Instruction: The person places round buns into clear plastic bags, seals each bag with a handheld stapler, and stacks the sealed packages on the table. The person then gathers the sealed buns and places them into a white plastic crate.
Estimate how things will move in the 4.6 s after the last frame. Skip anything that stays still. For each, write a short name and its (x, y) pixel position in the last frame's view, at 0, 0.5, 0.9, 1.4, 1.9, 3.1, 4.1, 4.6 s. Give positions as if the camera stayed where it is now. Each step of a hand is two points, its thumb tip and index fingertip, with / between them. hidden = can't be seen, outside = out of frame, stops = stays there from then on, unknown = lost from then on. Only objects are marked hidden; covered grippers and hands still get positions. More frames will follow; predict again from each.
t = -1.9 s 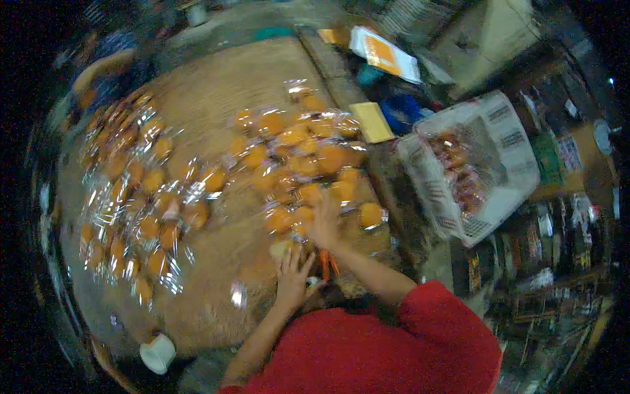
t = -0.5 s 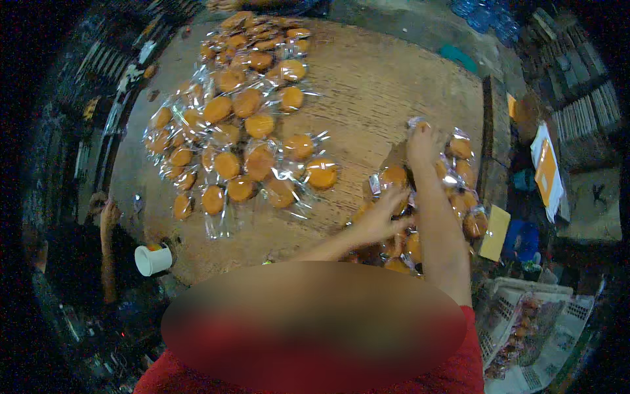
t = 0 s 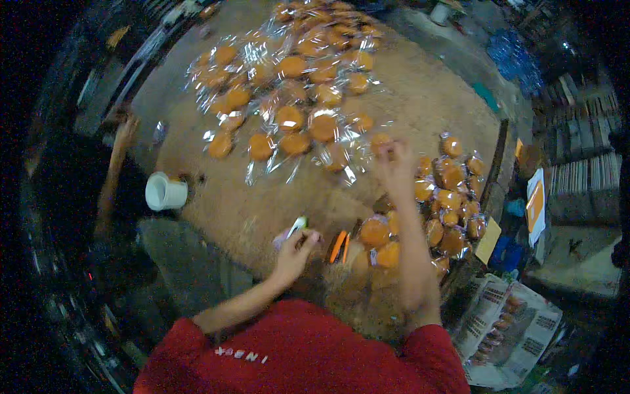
green and white stapler: (296, 229) (295, 232) (295, 232) (295, 232) (295, 232) (295, 232) (261, 210) (247, 209)
bun in clear bag: (382, 145) (285, 288) (254, 282) (256, 288) (295, 296) (250, 290) (238, 290) (249, 286)
pile of sealed buns: (441, 207) (441, 207) (441, 207) (441, 207) (441, 207) (441, 207) (441, 207) (424, 214)
left hand: (316, 239)/(317, 240) (301, 301)/(299, 262) (246, 261)/(263, 254) (268, 296)/(262, 271) (290, 313)/(281, 281) (237, 277)/(251, 266) (223, 272)/(238, 275) (235, 268)/(245, 273)
right hand: (383, 151)/(389, 148) (296, 269)/(301, 262) (283, 259)/(282, 256) (268, 286)/(279, 276) (296, 282)/(298, 271) (274, 281)/(272, 281) (280, 208)/(298, 199) (336, 213)/(348, 198)

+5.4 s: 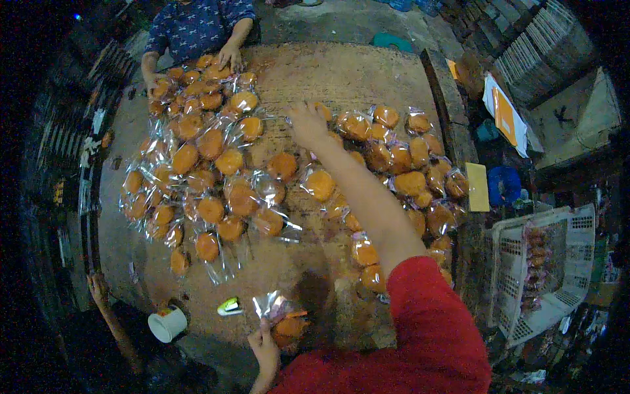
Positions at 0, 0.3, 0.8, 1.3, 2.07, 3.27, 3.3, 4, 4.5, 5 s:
bun in clear bag: (287, 331) (282, 322) (288, 331) (288, 336) (283, 345) (303, 339) (304, 338) (306, 336) (305, 338) (300, 332)
pile of sealed buns: (396, 182) (391, 188) (394, 194) (389, 190) (400, 218) (381, 217) (382, 216) (378, 214) (381, 209) (378, 215)
left hand: (263, 322)/(276, 324) (258, 311)/(274, 319) (262, 318)/(273, 334) (260, 326)/(274, 325) (259, 336)/(267, 332) (275, 331)/(288, 330) (275, 331)/(288, 330) (277, 328)/(289, 327) (279, 330)/(294, 335) (272, 328)/(284, 335)
right hand: (289, 131)/(294, 119) (330, 129)/(327, 114) (381, 210)/(401, 186) (408, 213)/(425, 198) (375, 324)/(400, 301) (379, 221)/(386, 196) (385, 214)/(392, 191) (385, 164)/(395, 139) (327, 199)/(327, 181) (368, 130)/(368, 109)

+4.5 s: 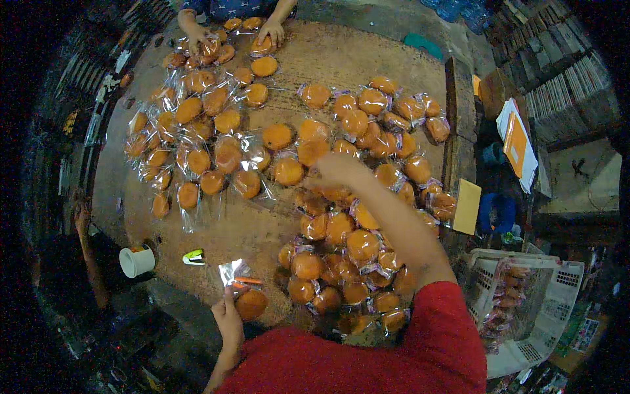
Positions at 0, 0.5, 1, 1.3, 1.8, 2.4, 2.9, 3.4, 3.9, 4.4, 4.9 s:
bun in clear bag: (250, 304) (249, 298) (249, 300) (239, 300) (240, 298) (227, 337) (235, 348) (250, 338) (195, 325) (183, 332) (210, 327)
pile of sealed buns: (362, 202) (362, 209) (360, 206) (358, 194) (376, 211) (375, 205) stops
left hand: (227, 290)/(242, 299) (223, 286)/(234, 297) (226, 288)/(238, 300) (214, 288)/(229, 299) (214, 285)/(230, 286) (204, 316)/(225, 318) (218, 338)/(231, 331) (247, 340)/(216, 317) (188, 317)/(193, 312) (180, 325)/(183, 324) (199, 315)/(188, 304)
right hand: (309, 176)/(315, 160) (371, 121)/(377, 101) (358, 117)/(367, 105) (285, 143)/(293, 119) (279, 211)/(286, 186) (248, 322)/(249, 318) (244, 340)/(247, 325) (248, 331)/(243, 322) (198, 325)/(197, 320) (183, 330)/(181, 328) (243, 287)/(245, 270)

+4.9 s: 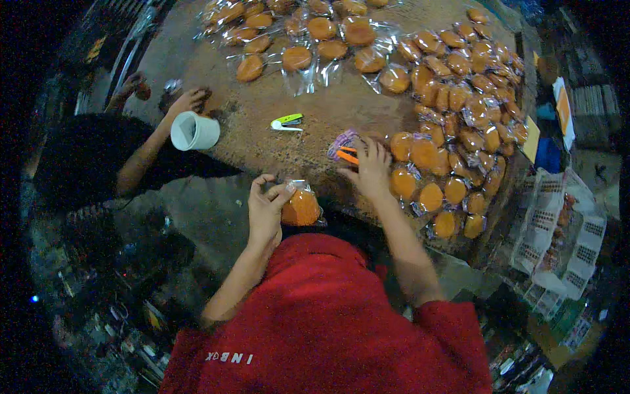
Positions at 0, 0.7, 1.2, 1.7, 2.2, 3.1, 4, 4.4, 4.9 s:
orange stapler: (348, 155) (377, 136) (377, 136) (377, 136) (377, 136) (357, 195) (359, 160) stops
bun in clear bag: (300, 207) (296, 204) (319, 215) (325, 225) (325, 224) (337, 228) (334, 197) hidden hidden
bun in clear bag: (332, 49) (332, 49) (332, 49) (332, 49) (332, 49) (332, 49) (332, 49) (332, 49) (325, 61)
purple paper label: hidden hidden (327, 181) (326, 200) (332, 201) (339, 210) (331, 172) hidden hidden
left hand: (291, 188)/(273, 176) (290, 186)/(278, 175) (322, 197)/(323, 188) (324, 204)/(318, 185) (322, 203)/(317, 193) (333, 214)/(327, 209) (328, 177)/(325, 163) (318, 151)/(316, 145) (308, 137)/(301, 132)
right hand: (345, 162)/(356, 141) (338, 161)/(339, 152) (335, 182)/(330, 174) (331, 208)/(327, 194) (330, 206)/(326, 198) (366, 173)/(364, 171) (353, 152)/(365, 144) (375, 169)/(365, 167) (339, 75)/(336, 85)

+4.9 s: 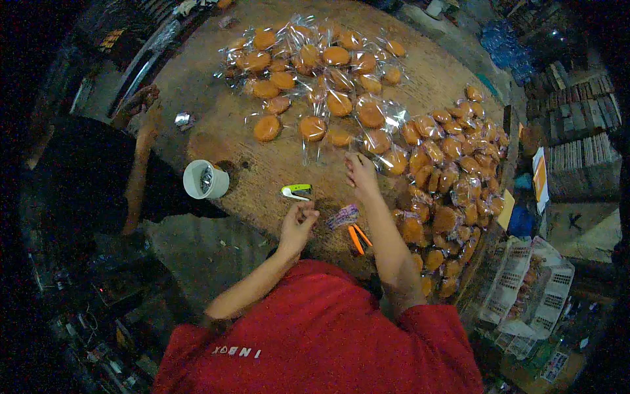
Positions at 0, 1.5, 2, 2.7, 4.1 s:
bun in clear bag: (340, 138) (346, 254) (358, 235) (361, 237) (319, 245)
left hand: (318, 211)/(311, 204) (329, 218)/(349, 236) (361, 233)/(350, 201) (362, 218)/(364, 214) (320, 227)/(309, 221)
right hand: (350, 153)/(345, 161) (377, 223)/(371, 226) (374, 224)/(373, 215) (372, 223)/(375, 213) (337, 223)/(335, 218)

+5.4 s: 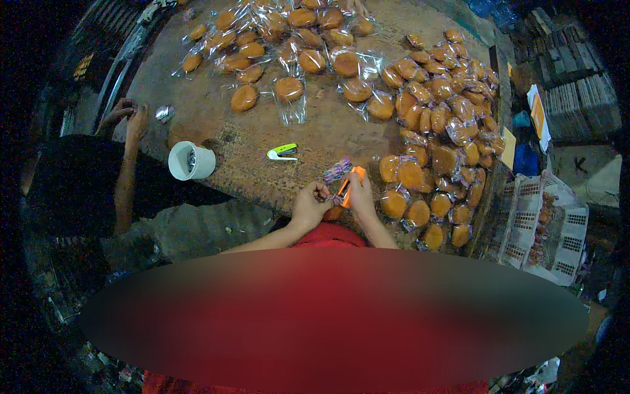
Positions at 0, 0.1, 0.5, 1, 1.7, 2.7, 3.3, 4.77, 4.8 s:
bun in clear bag: (333, 212) (334, 212) (330, 209) (326, 199) hidden hidden hidden hidden hidden
purple paper label: (335, 199) (337, 201) (335, 197) (332, 181) hidden hidden hidden hidden hidden
sealed bagged bun: hidden hidden hidden hidden (432, 236) (432, 236) (410, 221) hidden hidden
left hand: (336, 202)/(327, 195) (336, 205)/(328, 197) (331, 200)/(325, 190) (319, 175)/(312, 165) (368, 218)/(380, 191) (412, 215)/(427, 191) (402, 226)/(412, 204) (449, 150)/(464, 135) (451, 149)/(466, 138)
right hand: (352, 172)/(348, 177) (348, 172)/(344, 180) (346, 169)/(357, 170) (340, 198)/(334, 198) (380, 223)/(408, 205) (447, 231)/(455, 233) (453, 224)/(462, 232) (459, 179)/(470, 164) (457, 181)/(468, 167)

